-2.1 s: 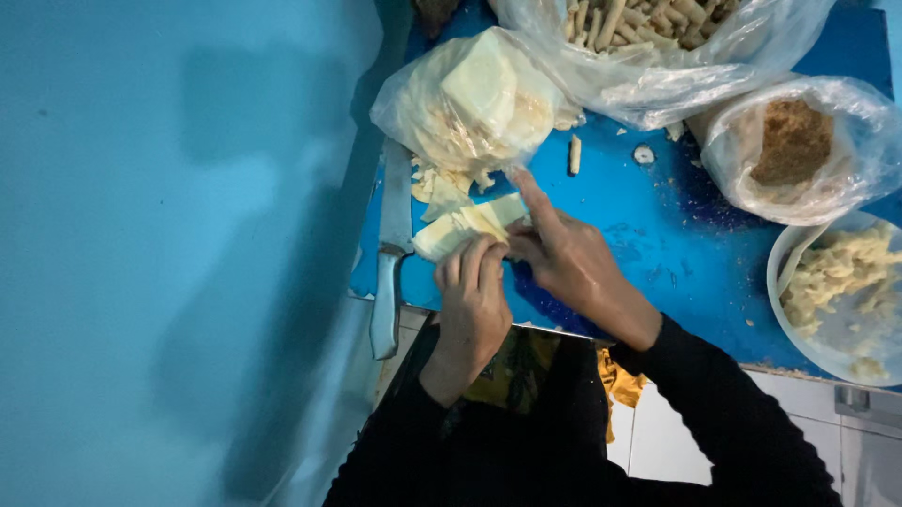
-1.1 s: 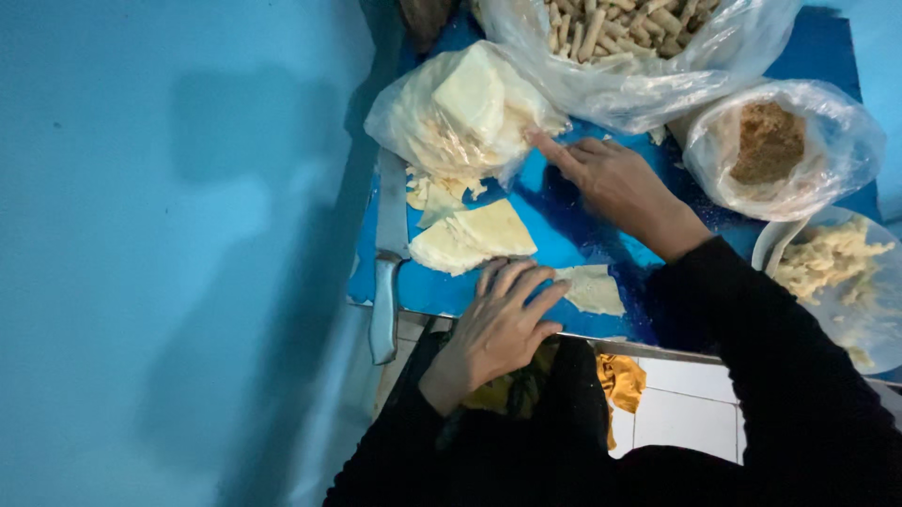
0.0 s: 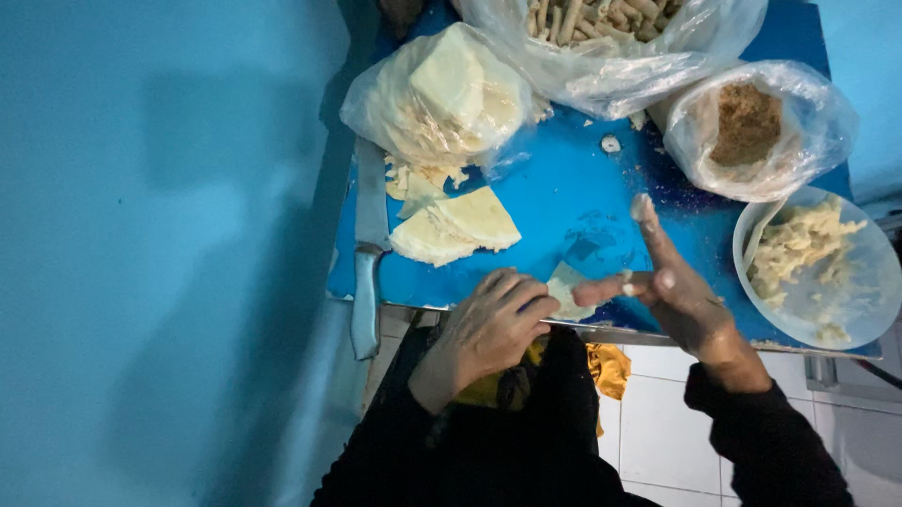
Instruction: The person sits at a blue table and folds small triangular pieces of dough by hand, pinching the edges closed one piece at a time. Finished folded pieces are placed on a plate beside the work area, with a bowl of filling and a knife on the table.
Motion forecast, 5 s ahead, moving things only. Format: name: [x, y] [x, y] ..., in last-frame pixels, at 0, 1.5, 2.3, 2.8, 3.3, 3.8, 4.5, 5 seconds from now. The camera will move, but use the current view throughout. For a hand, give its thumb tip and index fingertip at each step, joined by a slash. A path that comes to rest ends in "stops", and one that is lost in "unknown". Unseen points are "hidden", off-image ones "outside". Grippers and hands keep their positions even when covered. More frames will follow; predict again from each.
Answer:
triangular dough wrapper: [567, 292] [556, 301] [585, 310] [597, 309] [576, 312] [567, 314] [591, 327] [580, 316]
left hand: [550, 331]/[554, 308] [536, 335]/[540, 314] [564, 349]/[570, 328] [571, 345]/[573, 326] [553, 324]/[537, 309] [554, 327]/[539, 318] [576, 349]/[565, 336] [568, 354]/[576, 331]
right hand: [655, 273]/[631, 199] [588, 288]/[544, 279] [619, 323]/[593, 292] [764, 151]/[763, 131] [716, 135]/[741, 108] [576, 322]/[580, 301] [619, 323]/[621, 297] [600, 331]/[604, 291]

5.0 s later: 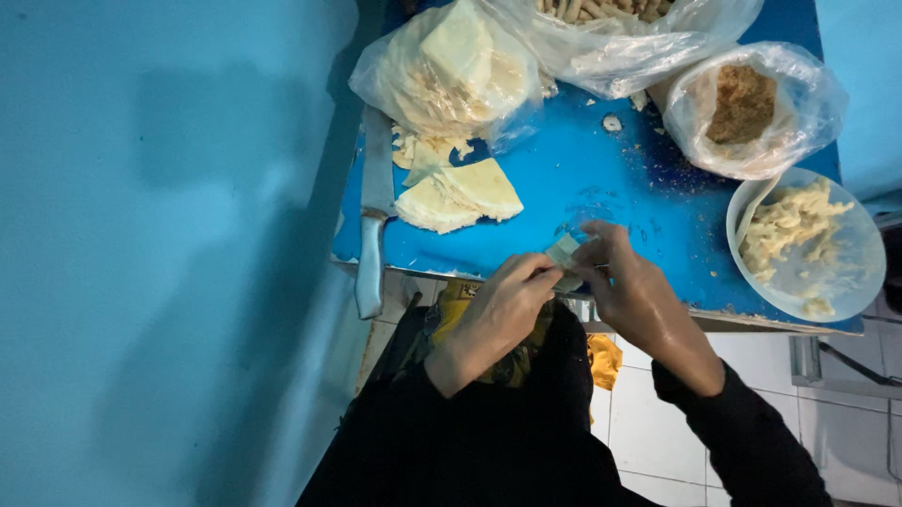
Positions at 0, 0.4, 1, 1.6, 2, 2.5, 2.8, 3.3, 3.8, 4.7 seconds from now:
triangular dough wrapper: hidden hidden hidden hidden hidden hidden hidden hidden [509, 177] [589, 265]
left hand: [553, 293]/[561, 270] [544, 284]/[554, 278] [552, 277]/[562, 267] [557, 272]/[561, 262] [560, 270]/[558, 268] [549, 286]/[548, 250] [569, 261]/[548, 201] [474, 217]/[470, 196] [478, 228]/[482, 204] [567, 296]/[557, 265]
right hand: [584, 269]/[589, 229] [574, 295]/[578, 237] [589, 269]/[585, 228] [592, 272]/[594, 226] [594, 273]/[590, 220] [596, 287]/[584, 244] [596, 267]/[584, 203] [595, 124]/[616, 45] [534, 173]/[561, 83] [637, 276]/[614, 232]

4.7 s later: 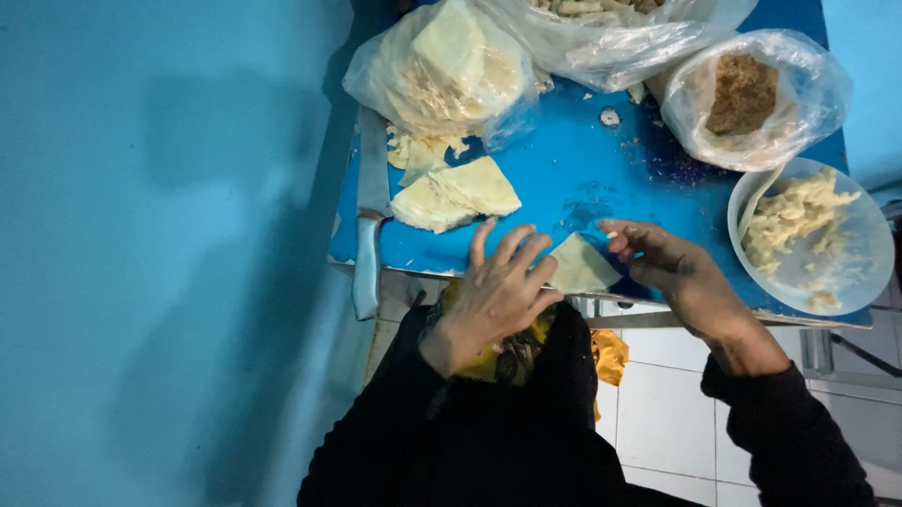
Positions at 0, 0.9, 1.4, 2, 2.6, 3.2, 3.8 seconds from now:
triangular dough wrapper: [581, 266] [576, 264] [585, 266] [584, 262] [575, 266] [561, 261] [563, 264]
right hand: [630, 277]/[605, 233] [643, 294]/[586, 271] [832, 291]/[800, 251] [834, 265]/[803, 236] [801, 243]/[781, 222] [602, 262]/[581, 229] [606, 260]/[590, 233]

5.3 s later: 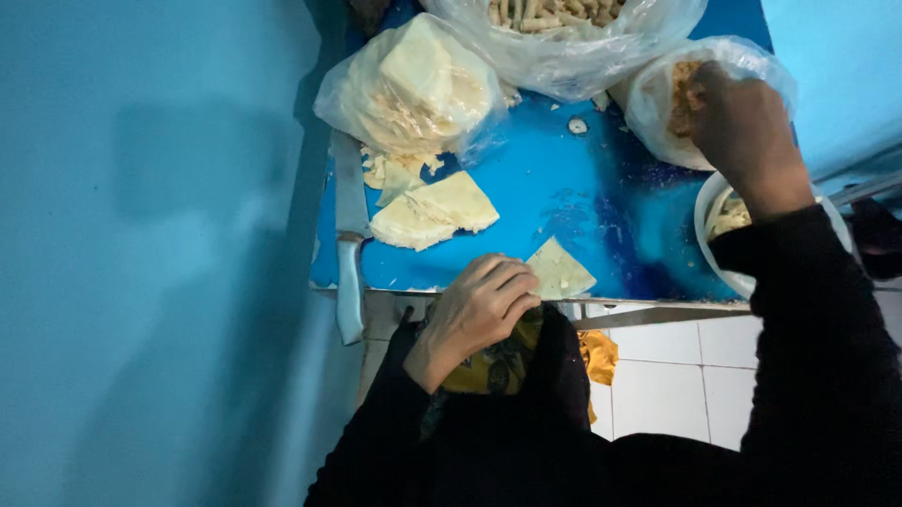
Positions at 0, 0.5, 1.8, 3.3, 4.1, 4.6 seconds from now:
triangular dough wrapper: [558, 270] [549, 266] [561, 274] [561, 260] [564, 262] [562, 247]
left hand: [539, 298]/[534, 286] [523, 278]/[513, 262] [554, 311]/[556, 292] [550, 263]/[540, 269] [548, 287]/[548, 276] [569, 271]/[544, 201]
right hand: [696, 93]/[693, 78] [682, 89]/[707, 52] [593, 280]/[599, 237] [577, 273]/[569, 217] [595, 279]/[580, 243] [597, 264]/[582, 202]

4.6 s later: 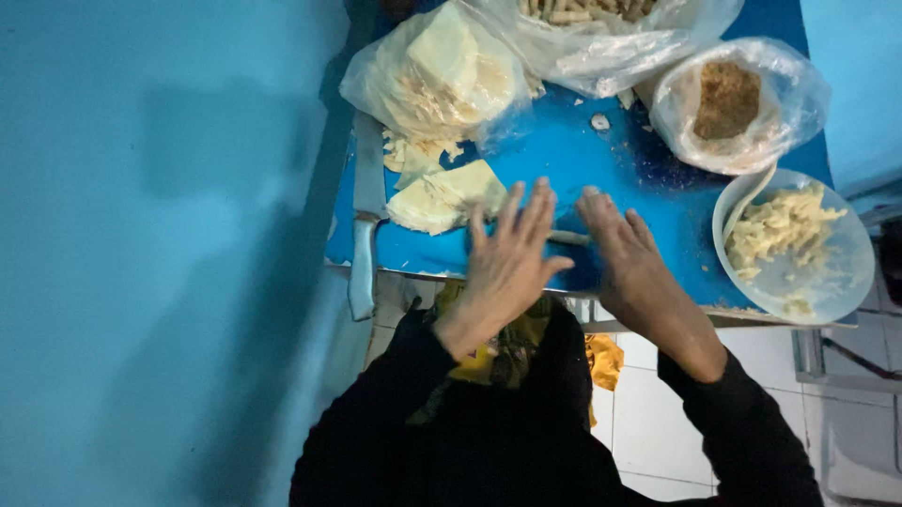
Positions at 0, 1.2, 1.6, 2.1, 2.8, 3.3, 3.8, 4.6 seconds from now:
triangular dough wrapper: hidden [467, 185] [565, 220] [563, 261] [552, 263] [557, 260] [550, 254] [542, 252]
left hand: [572, 260]/[552, 190] [457, 224]/[458, 201] [478, 224]/[468, 195] [539, 298]/[540, 276] [534, 297]/[535, 276] [531, 297]/[534, 275] [521, 280]/[526, 258] [521, 266]/[505, 259]
right hand: [600, 256]/[589, 192] [488, 186]/[493, 115] [588, 243]/[579, 183] [600, 262]/[552, 225] [593, 275]/[543, 233] [668, 210]/[637, 178] [670, 95]/[689, 54] [555, 275]/[550, 254]

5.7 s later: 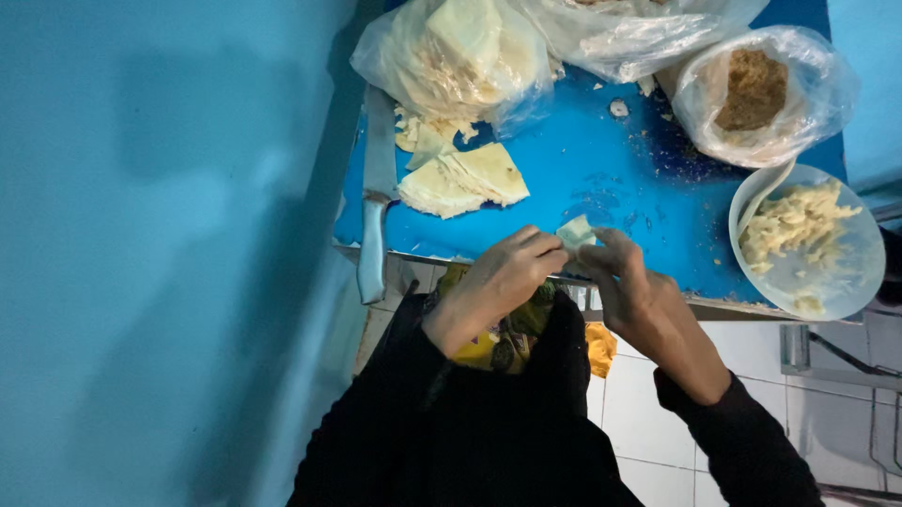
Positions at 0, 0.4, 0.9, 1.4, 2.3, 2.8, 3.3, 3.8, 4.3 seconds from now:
triangular dough wrapper: hidden hidden hidden hidden hidden [495, 169] [480, 169] [631, 113] [589, 246]
left hand: [548, 268]/[564, 256] [558, 248]/[564, 246] [573, 244]/[567, 241] [559, 251]/[565, 243] [550, 220]/[531, 170] [486, 203]/[471, 183] [477, 203]/[478, 190] [480, 203]/[477, 190] [566, 287]/[564, 263]
right hand: [594, 270]/[607, 232] [592, 257]/[593, 199] [594, 247]/[600, 196] [597, 248]/[601, 211] [603, 252]/[616, 181] [550, 170]/[556, 87] [505, 177]/[508, 109] [650, 140]/[677, 116] [648, 246]/[608, 210]

